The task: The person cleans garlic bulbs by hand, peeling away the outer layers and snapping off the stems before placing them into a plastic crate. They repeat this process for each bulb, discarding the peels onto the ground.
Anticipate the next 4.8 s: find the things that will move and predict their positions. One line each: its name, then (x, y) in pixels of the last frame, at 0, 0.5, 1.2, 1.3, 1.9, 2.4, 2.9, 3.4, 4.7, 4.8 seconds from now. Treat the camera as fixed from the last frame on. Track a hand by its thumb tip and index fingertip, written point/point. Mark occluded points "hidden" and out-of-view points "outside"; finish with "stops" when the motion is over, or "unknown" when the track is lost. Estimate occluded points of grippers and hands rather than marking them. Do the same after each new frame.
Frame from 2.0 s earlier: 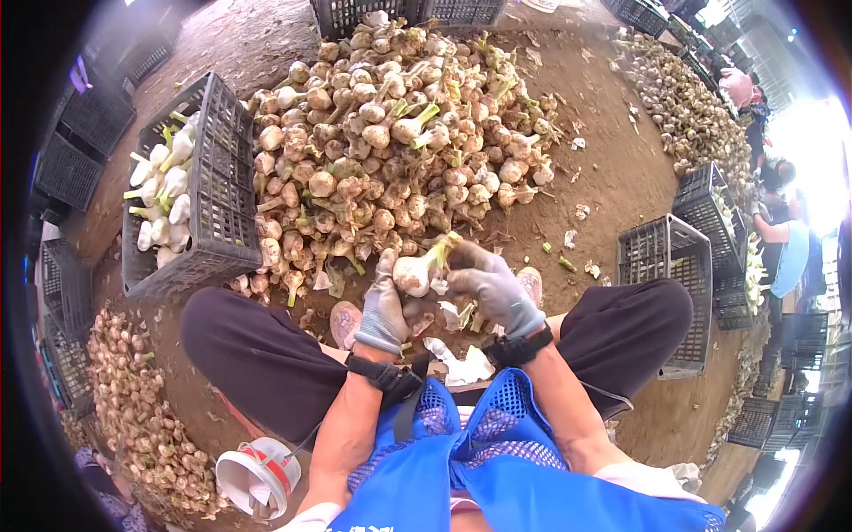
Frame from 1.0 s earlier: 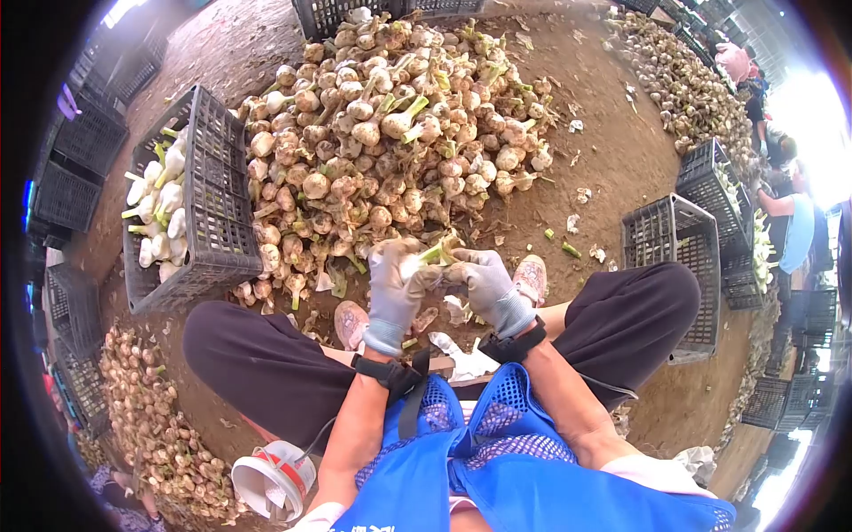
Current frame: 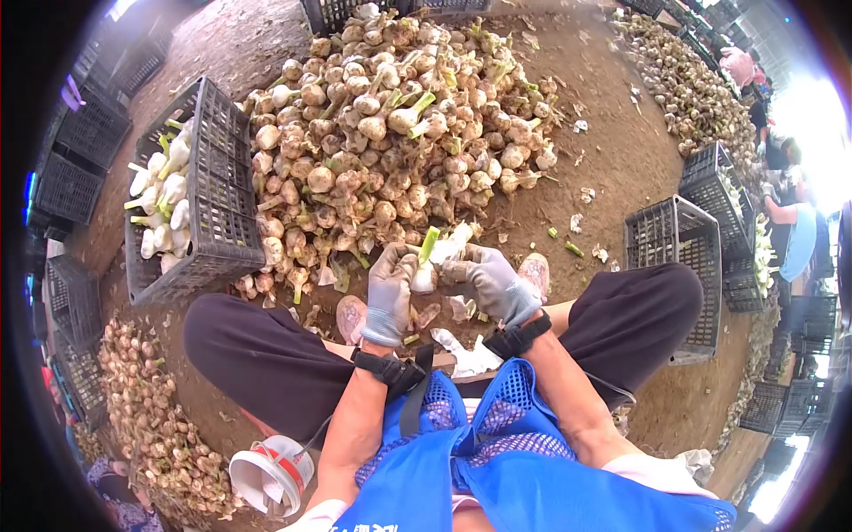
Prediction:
garlic bulb with green stem: (422, 277) (426, 276) (420, 271) (430, 282) (428, 266) (431, 273) (404, 272) (412, 269) (410, 267) (405, 265)
left hand: (413, 259)/(420, 255) (407, 254)/(416, 249) (428, 258)/(429, 257) (425, 258)/(429, 261) (428, 257)/(423, 240) (406, 251)/(440, 252) (381, 252)/(405, 250) (393, 246)/(412, 247) (394, 256)/(407, 252) (386, 253)/(400, 248)
right hand: (445, 265)/(439, 260) (452, 271)/(446, 255) (443, 274)/(444, 239) (448, 270)/(442, 244) (449, 262)/(443, 240) (463, 260)/(455, 251) (479, 261)/(458, 238) (434, 259)/(429, 251) (443, 272)/(437, 253) (437, 273)/(436, 262)

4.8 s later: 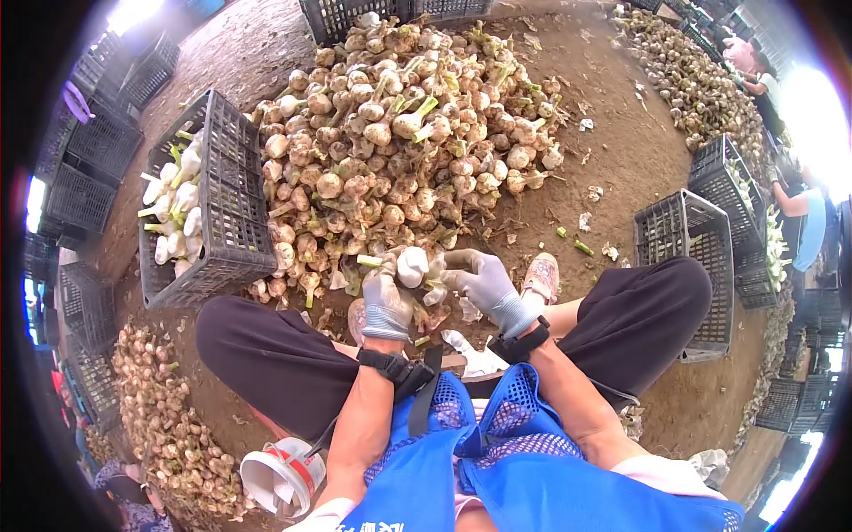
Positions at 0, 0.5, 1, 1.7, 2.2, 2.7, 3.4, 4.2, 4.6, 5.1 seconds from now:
garlic bulb with green stem: (411, 266) (406, 264) (356, 239) hidden hidden hidden hidden hidden hidden hidden
garlic bulb with green stem: hidden hidden hidden hidden hidden (408, 253) (426, 266) stops
left hand: (392, 254)/(406, 249) (383, 250)/(399, 247) (337, 271)/(341, 264) (356, 261)/(374, 263) (360, 265)/(372, 266) (399, 256)/(405, 238) (411, 259)/(424, 259) (414, 259)/(427, 253) (408, 255)/(420, 244) (401, 251)/(433, 264)
right hand: (441, 272)/(441, 262) (450, 272)/(461, 264) (351, 252)/(346, 237) (426, 274)/(429, 257) (431, 276)/(428, 263) (431, 243)/(426, 240) (447, 258)/(443, 253) (445, 242)/(438, 243) (445, 255)/(440, 250) (444, 261)/(438, 255)

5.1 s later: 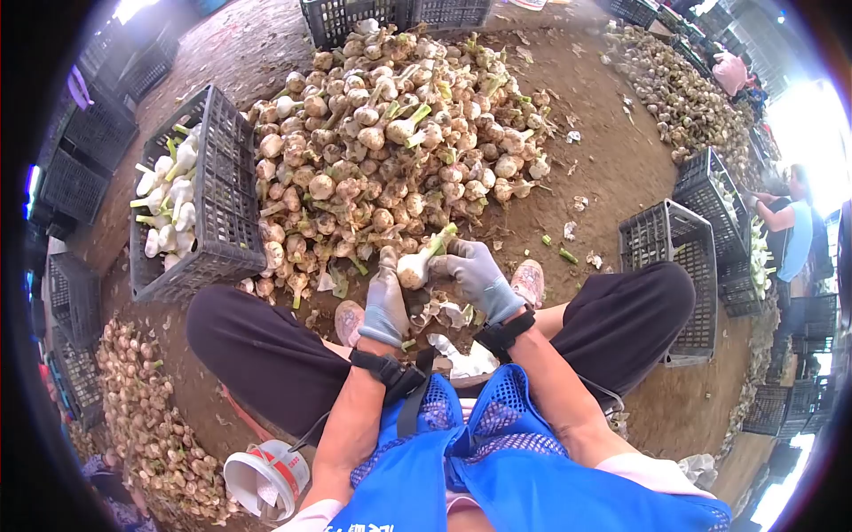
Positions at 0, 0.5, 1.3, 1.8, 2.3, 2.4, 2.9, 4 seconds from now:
garlic bulb with green stem: (413, 270) (412, 263) (389, 268) (399, 262) (400, 262) (400, 263) (394, 267) (396, 278)
left hand: (392, 250)/(422, 265) (393, 255)/(410, 254) (367, 249)/(386, 245) (370, 246)/(391, 242) (388, 246)/(390, 242) (402, 250)/(398, 244) (364, 251)/(385, 241) (393, 266)/(396, 266)
right hand: (434, 261)/(428, 255) (440, 258)/(432, 255) (446, 266)/(444, 235) (449, 265)/(445, 252) (425, 263)/(424, 244) (421, 265)/(424, 241) (443, 303)/(445, 294) (398, 280)/(393, 254)

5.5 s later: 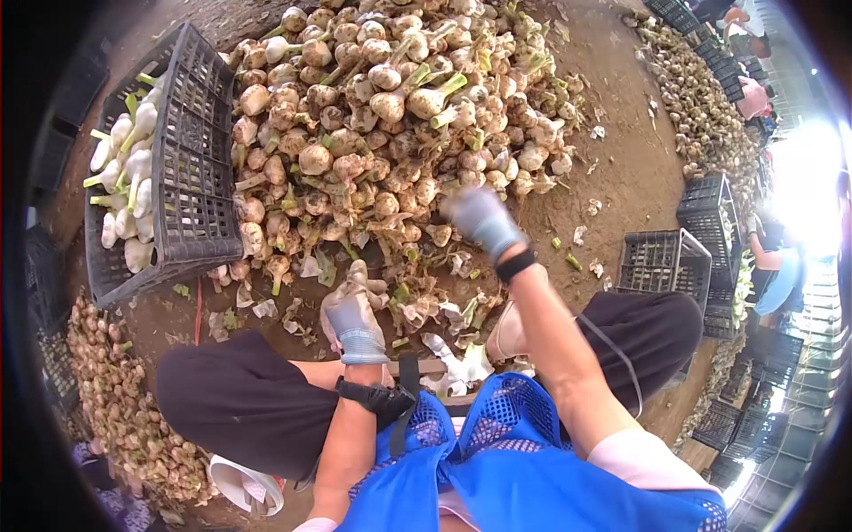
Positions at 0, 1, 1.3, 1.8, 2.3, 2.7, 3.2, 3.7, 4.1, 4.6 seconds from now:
garlic bulb with green stem: hidden (444, 303) (450, 298) (437, 290) (445, 294) (433, 292) (434, 294) (418, 304) (422, 301) (425, 299)
left hand: (356, 268)/(364, 271) (436, 305)/(444, 278) (429, 290)/(443, 273) (407, 280)/(435, 271) (438, 301)/(441, 271) (404, 283)/(433, 280) (434, 298)/(428, 276) (405, 285)/(414, 273) (394, 281)/(412, 268) (393, 277)/(403, 269)
right hand: (443, 205)/(451, 198) (464, 283)/(457, 282) (475, 290)/(468, 282) (466, 282)/(454, 272) (475, 284)/(463, 277) (456, 285)/(448, 279) (462, 303)/(456, 301) (456, 299)/(451, 291) (467, 281)/(471, 256) (460, 296)/(450, 279)

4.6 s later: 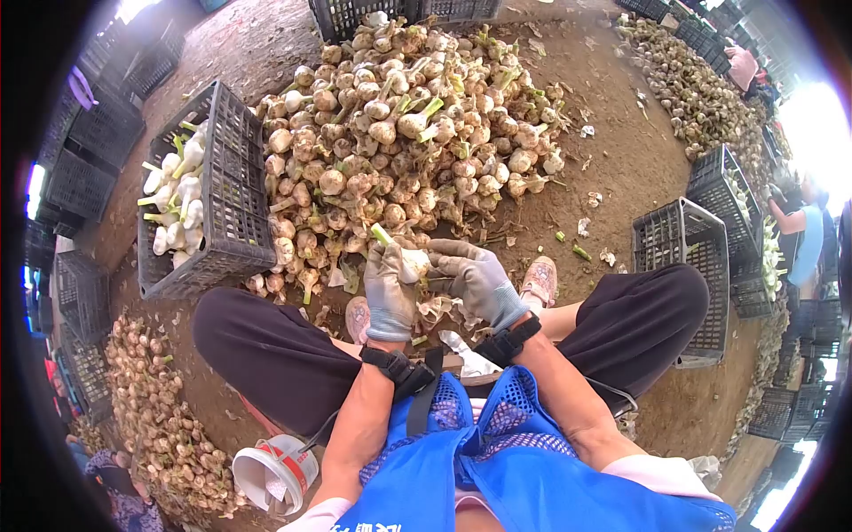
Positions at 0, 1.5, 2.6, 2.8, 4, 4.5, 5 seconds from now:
garlic bulb with green stem: (413, 265) (407, 264) (419, 267) (396, 268) (406, 180) hidden hidden
left hand: (386, 248)/(394, 242) (382, 250)/(394, 246) (400, 247)/(410, 247) (353, 246)/(377, 253) (374, 259)/(383, 259) (360, 267)/(363, 264) (366, 264)/(370, 261)
right hand: (439, 256)/(432, 246) (423, 271)/(422, 252) (428, 266)/(426, 254) (447, 295)/(447, 282) (408, 180)/(410, 175) (413, 203)/(416, 205) (439, 282)/(445, 280)

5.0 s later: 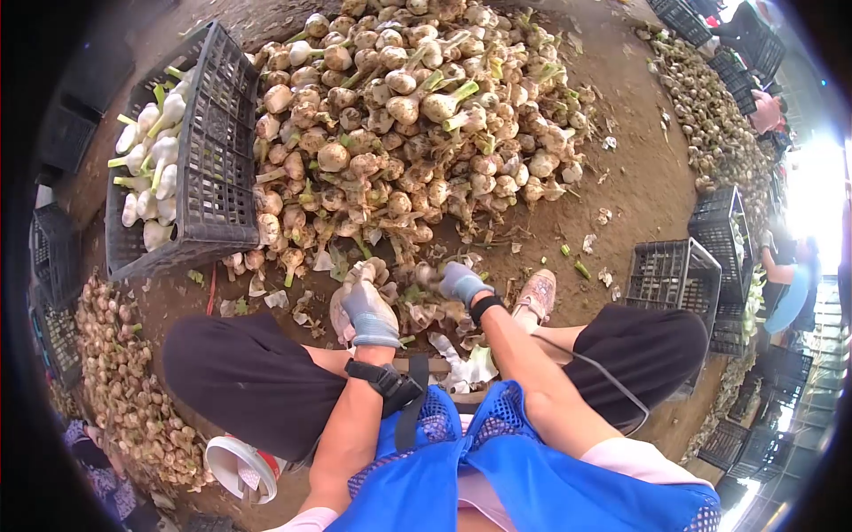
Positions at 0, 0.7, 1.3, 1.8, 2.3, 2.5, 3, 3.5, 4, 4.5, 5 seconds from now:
garlic bulb with green stem: hidden hidden (421, 276) (448, 294) (429, 292) (424, 292) (436, 301) (442, 301) (439, 307) (442, 309) (415, 308)
left hand: (366, 266)/(371, 262) (363, 263)/(366, 260) (394, 266)/(413, 251) (440, 281)/(445, 262) (404, 265)/(434, 272) (398, 265)/(438, 278) (411, 270)/(460, 294) (435, 283)/(450, 279) (438, 282)/(443, 268) (440, 289)/(448, 286) (383, 272)/(409, 288)
right hand: (437, 284)/(442, 280) (399, 208)/(398, 190) (424, 291)/(435, 264) (471, 279)/(463, 273) (456, 282)/(449, 282) (458, 287)/(451, 279) (471, 298)/(460, 293) (476, 265)/(466, 259) (460, 291)/(449, 281) (464, 296)/(457, 274) (457, 305)/(451, 282)

